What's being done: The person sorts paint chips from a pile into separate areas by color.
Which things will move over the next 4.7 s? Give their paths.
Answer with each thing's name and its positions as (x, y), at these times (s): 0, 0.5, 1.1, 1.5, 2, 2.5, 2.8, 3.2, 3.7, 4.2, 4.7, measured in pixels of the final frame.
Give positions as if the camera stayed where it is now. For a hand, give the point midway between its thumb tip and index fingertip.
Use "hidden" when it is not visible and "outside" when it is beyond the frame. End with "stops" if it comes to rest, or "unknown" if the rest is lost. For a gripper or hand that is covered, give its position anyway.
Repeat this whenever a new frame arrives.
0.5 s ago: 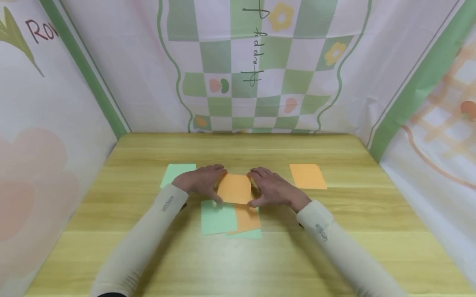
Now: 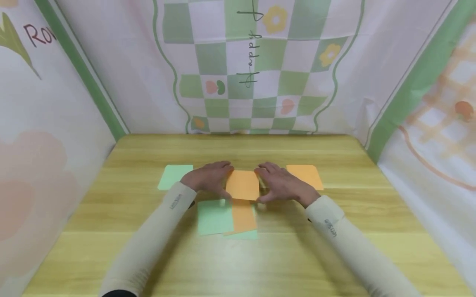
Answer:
orange paint chip: (242, 185) (271, 182) (291, 179) (299, 178) (307, 178) (307, 179) (308, 178) (302, 175) stops
left hand: (243, 183) (271, 182) (291, 182) (298, 182) (306, 180) (306, 181) (307, 179) (303, 177) (284, 180) (256, 185) (228, 192)
right hand: (266, 185) (296, 183) (316, 179) (323, 178) (328, 177) (329, 178) (330, 177) (324, 175) (307, 178) (293, 186) (276, 191)

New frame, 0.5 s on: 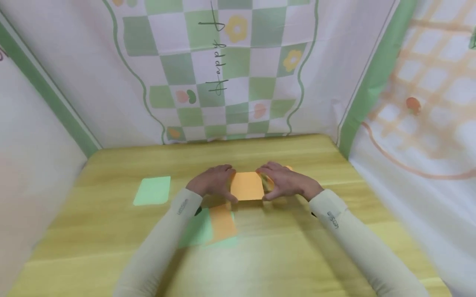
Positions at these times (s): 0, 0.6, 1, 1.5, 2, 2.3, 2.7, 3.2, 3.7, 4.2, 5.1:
orange paint chip: (247, 186) (267, 181) (275, 179) (283, 179) (283, 179) (283, 179) (277, 177) stops
left hand: (247, 186) (266, 184) (274, 184) (281, 181) (282, 182) (283, 179) (278, 178) (260, 182) (232, 190) (204, 200) (185, 221)
right hand: (270, 185) (290, 179) (297, 178) (302, 176) (304, 177) (304, 176) (298, 174) (282, 179) (268, 188) (252, 194) (222, 209)

